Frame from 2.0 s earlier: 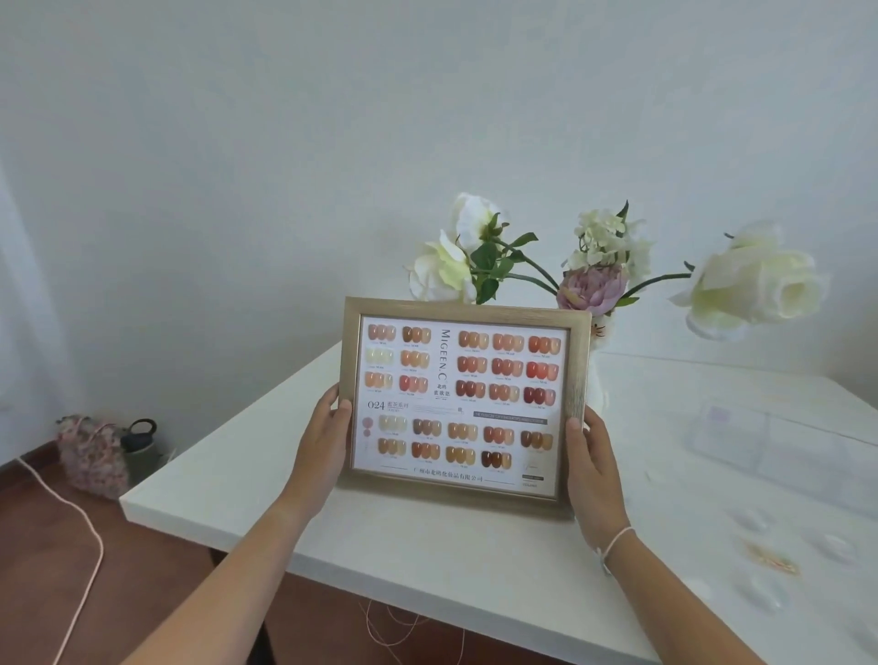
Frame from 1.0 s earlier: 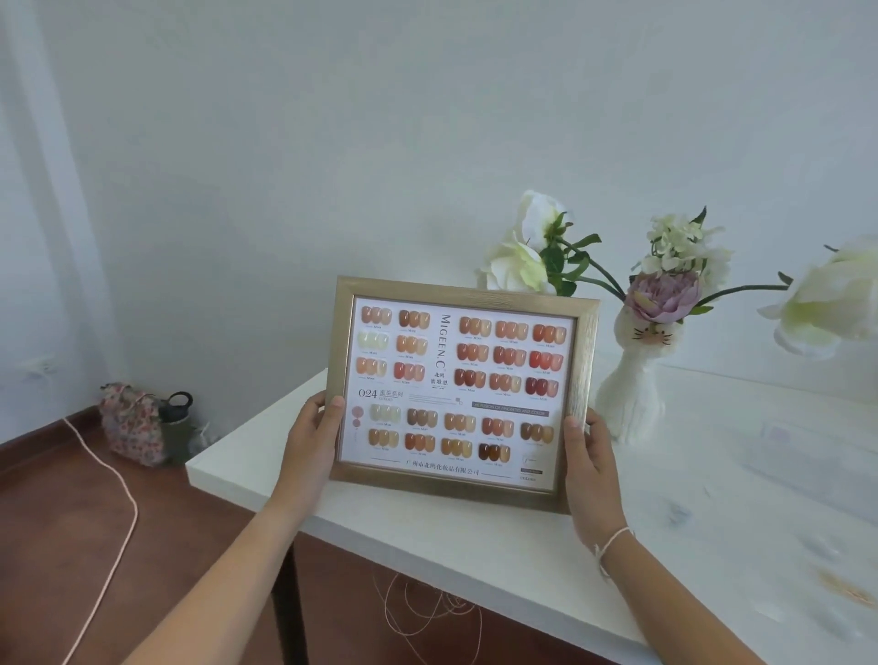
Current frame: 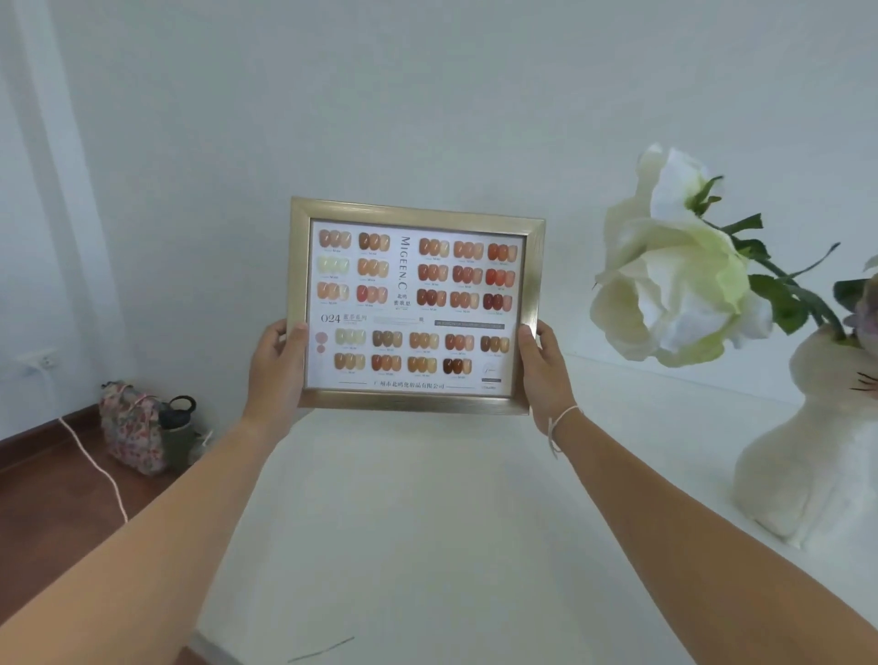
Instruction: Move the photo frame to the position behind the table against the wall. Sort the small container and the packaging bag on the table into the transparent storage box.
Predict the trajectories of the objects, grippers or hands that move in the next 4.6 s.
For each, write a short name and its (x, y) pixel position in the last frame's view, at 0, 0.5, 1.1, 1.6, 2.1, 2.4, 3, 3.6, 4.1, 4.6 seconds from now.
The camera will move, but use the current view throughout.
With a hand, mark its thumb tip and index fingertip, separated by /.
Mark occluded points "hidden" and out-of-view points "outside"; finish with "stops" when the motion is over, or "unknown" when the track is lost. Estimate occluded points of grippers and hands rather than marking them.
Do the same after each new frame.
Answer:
gold photo frame with nail color chart: (414, 306) (488, 309) (509, 315) (510, 315) (509, 318) stops
left hand: (297, 325)/(305, 323) (396, 327)/(399, 325) (421, 325)/(427, 327) (421, 328)/(427, 327) (411, 340)/(404, 332) (404, 370)/(401, 362) (523, 535)/(532, 514) outside outside outside
right hand: (520, 326)/(511, 324) (578, 333)/(563, 340) (598, 336)/(587, 335) (598, 348)/(591, 356) (626, 365)/(630, 363) (644, 401)/(643, 398) (782, 630)/(784, 614) outside outside outside

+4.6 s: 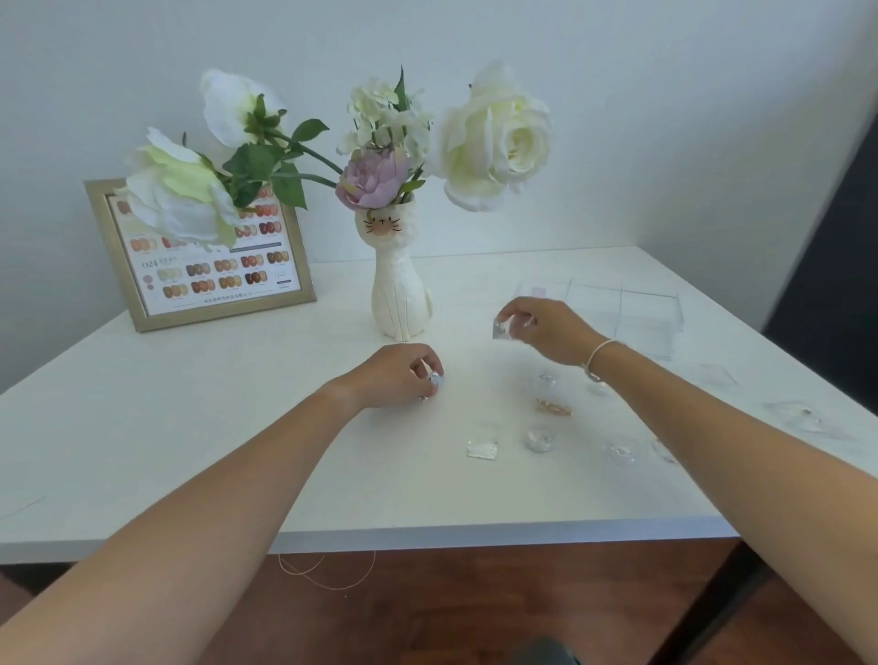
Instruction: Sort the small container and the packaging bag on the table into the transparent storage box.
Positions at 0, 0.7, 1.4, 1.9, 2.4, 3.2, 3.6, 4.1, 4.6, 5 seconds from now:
small bag of dark silver charms: (434, 380) (491, 293) (532, 274) hidden hidden hidden hidden hidden hidden hidden
small bag of pale charms: (503, 328) (552, 287) (537, 324) (537, 324) (537, 324) (537, 324) (537, 324) (537, 324) (537, 324) hidden
small bag of silver charms: (481, 444) (481, 444) (481, 444) (481, 444) (481, 444) (475, 445) (475, 439) (485, 412) (491, 404) (505, 359)
small bag of gold charms: (553, 407) (553, 407) (553, 407) (553, 407) (553, 407) hidden hidden (563, 418) (574, 426) (569, 377)
left hand: (436, 384)/(441, 378) (485, 286)/(496, 283) (527, 265)/(536, 263) (520, 280)/(532, 275) (492, 359)/(508, 359) (474, 424)/(488, 426) (480, 418)/(489, 419) (482, 392)/(489, 390) (486, 384)/(492, 382) (498, 341)/(503, 341)
right hand: (520, 322)/(498, 323) (566, 270)/(552, 267) (596, 283)/(582, 281) (586, 302)/(575, 303) (545, 386)/(532, 383) (553, 410)/(519, 399) (551, 412)/(517, 396) (553, 410)/(526, 393) (564, 418)/(533, 385) (565, 367)/(557, 357)

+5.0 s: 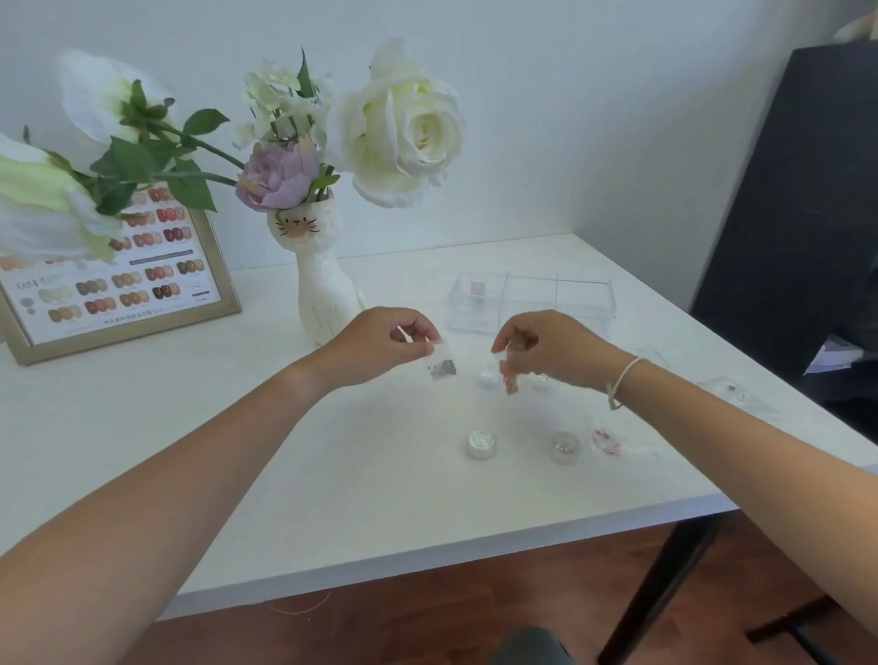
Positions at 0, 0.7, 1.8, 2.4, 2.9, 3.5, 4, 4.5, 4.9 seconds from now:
small bag of silver charms: (442, 363) (476, 288) hidden hidden hidden hidden hidden hidden hidden
small bag of gold charms: (509, 376) (517, 261) (485, 321) stops
small round jar of white glitter: (488, 376) (488, 376) (490, 374) (488, 366) (520, 283) (524, 288) (516, 292) (519, 299) (519, 299)
small round jar of silver beads: (539, 380) (539, 380) (539, 380) (546, 378) (574, 342) (582, 286) (548, 273) (543, 297) (545, 301)
left hand: (434, 344)/(438, 344) (467, 268)/(473, 270) (495, 374)/(501, 357) (492, 371)/(500, 358) (525, 286)/(527, 280) (526, 292)/(527, 289) (522, 290)/(521, 290) (493, 315)/(506, 315) (488, 377)/(505, 372)
right hand: (504, 366)/(495, 356) (531, 243)/(526, 232) (525, 290)/(517, 288) (544, 385)/(537, 369) (567, 349)/(566, 337) (578, 294)/(578, 281) (542, 276)/(553, 271) (538, 297)/(540, 292) (542, 286)/(540, 290)

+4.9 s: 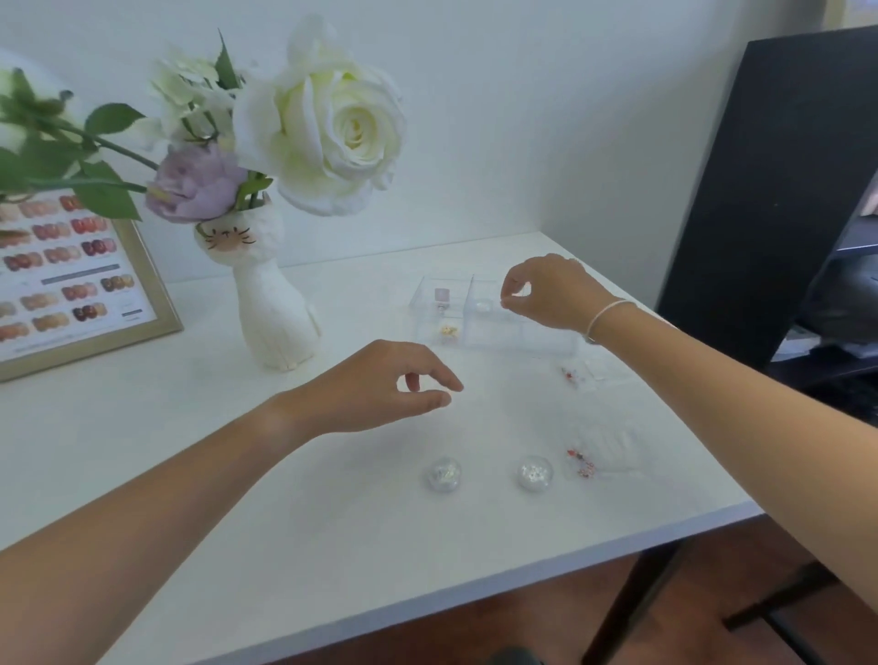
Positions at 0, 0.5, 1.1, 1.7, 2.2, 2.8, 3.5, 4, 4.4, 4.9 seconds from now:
small round jar of pearly flakes: (443, 476) (445, 478) (476, 354) (485, 300) (479, 313) (487, 331) hidden hidden hidden hidden
small round jar of pearls: (534, 473) (535, 468) (547, 402) (536, 281) (508, 296) (509, 330) hidden hidden hidden hidden
clear bag with a few red charms: (586, 373) (586, 373) (586, 373) (586, 373) (586, 373) (586, 373) (603, 376) (603, 379) (618, 313) (569, 278)
clear bag with many red charms: (604, 452) (604, 452) (604, 452) (604, 452) (604, 452) (604, 452) (604, 452) (596, 446) (559, 431) (526, 349)
left hand: (449, 398)/(467, 392) (451, 496)/(466, 472) (483, 356)/(488, 346) (488, 297)/(488, 293) (486, 313)/(488, 313) (469, 301)/(474, 295) (585, 436)/(586, 399) (578, 446)/(574, 414) (535, 413)/(543, 417) (497, 337)/(511, 335)
right hand: (506, 291)/(504, 296) (515, 483)/(508, 453) (537, 416)/(525, 391) (527, 287)/(537, 275) (504, 300)/(508, 290) (510, 299)/(512, 298) (599, 380)/(596, 361) (595, 395)/(599, 367) (617, 312)/(606, 301) (570, 272)/(588, 276)

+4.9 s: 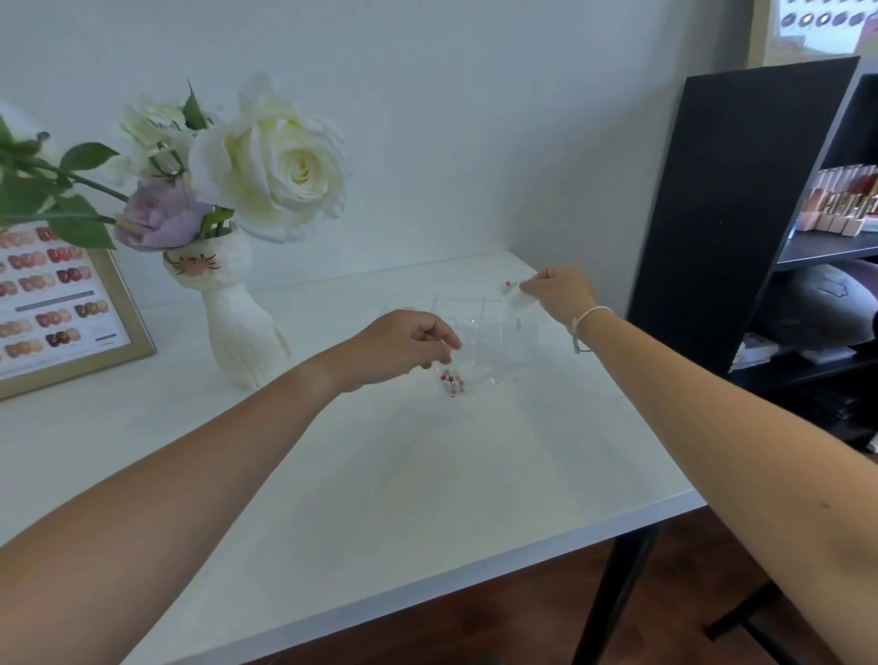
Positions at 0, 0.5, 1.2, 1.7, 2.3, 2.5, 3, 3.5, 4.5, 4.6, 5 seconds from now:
transparent storage box: (464, 333) (464, 333) (464, 333) (464, 333) (464, 333) (464, 333) (464, 333) (464, 333) (457, 329) (456, 328) (446, 295)
clear bag with a few red charms: (520, 295) (516, 310) (510, 328) hidden hidden hidden hidden hidden hidden hidden hidden
clear bag with many red charms: (471, 361) (475, 307) (468, 283) (505, 301) (501, 316) (498, 320) (462, 266) stops
clear bag with dark charms: (650, 412) (650, 412) (650, 412) (650, 412) (645, 414) (624, 395) (539, 293) (510, 321) hidden hidden hidden
left hand: (450, 351)/(461, 348) (442, 311)/(448, 300) (447, 283)/(450, 289) (487, 294)/(489, 290) (491, 311)/(499, 304) (496, 308)/(483, 286) (434, 288)/(429, 280) (405, 327)/(386, 302) (411, 327)/(384, 306) (410, 326)/(382, 306) (406, 297)/(377, 283)
right hand: (523, 289)/(537, 292) (523, 296)/(524, 296) (550, 294)/(549, 271) (617, 388)/(615, 363) (620, 411)/(612, 398) (605, 372)/(599, 365) (540, 277)/(545, 268) (502, 301)/(504, 297) (488, 332)/(531, 301) (487, 329)/(530, 298) (479, 297)/(512, 269)

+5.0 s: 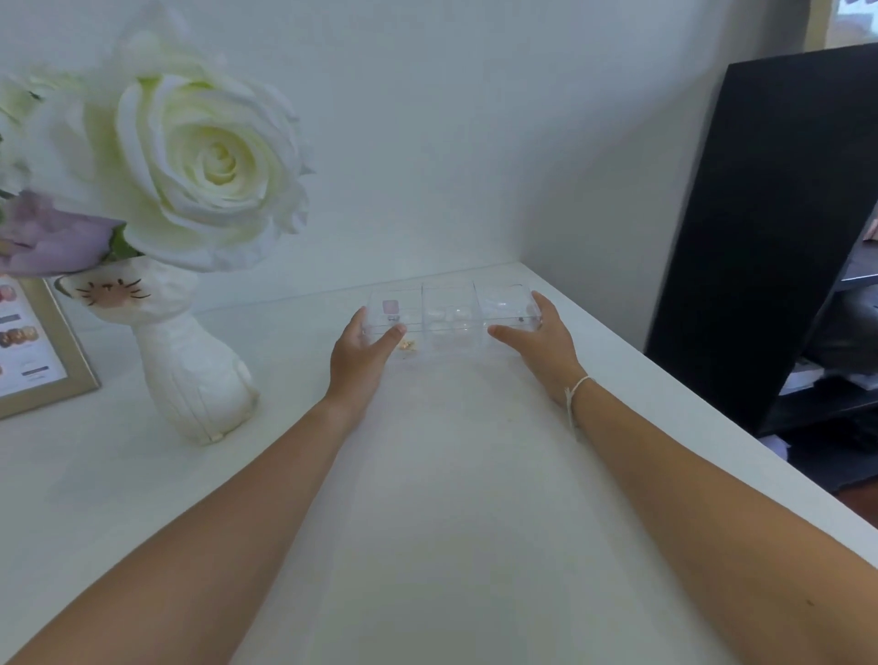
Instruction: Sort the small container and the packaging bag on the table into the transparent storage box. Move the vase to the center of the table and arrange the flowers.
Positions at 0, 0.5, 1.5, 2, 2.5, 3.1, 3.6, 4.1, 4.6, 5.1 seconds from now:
white cat vase with flowers: (174, 350) (174, 350) (174, 350) (174, 350) (174, 350) (176, 350) (234, 307) (243, 279) (251, 276) (251, 275)
transparent storage box: (450, 319) (422, 282) stops
left hand: (401, 324)/(367, 305) (388, 282)/(354, 274) (386, 308)/(353, 292) (321, 394)/(320, 366) (82, 422)/(92, 400) (153, 381)/(167, 346) (219, 331)/(223, 302) (232, 300)/(234, 275) (237, 296)/(240, 272) (237, 297)/(241, 276)
right hand: (490, 324)/(529, 289) (456, 279)/(483, 252) (470, 284)/(496, 255) (417, 353)/(438, 315) (219, 421)/(254, 357) (180, 391)/(202, 341) (244, 336)/(255, 302) (253, 306)/(263, 277) (258, 303)/(273, 274) (287, 248)/(324, 219)

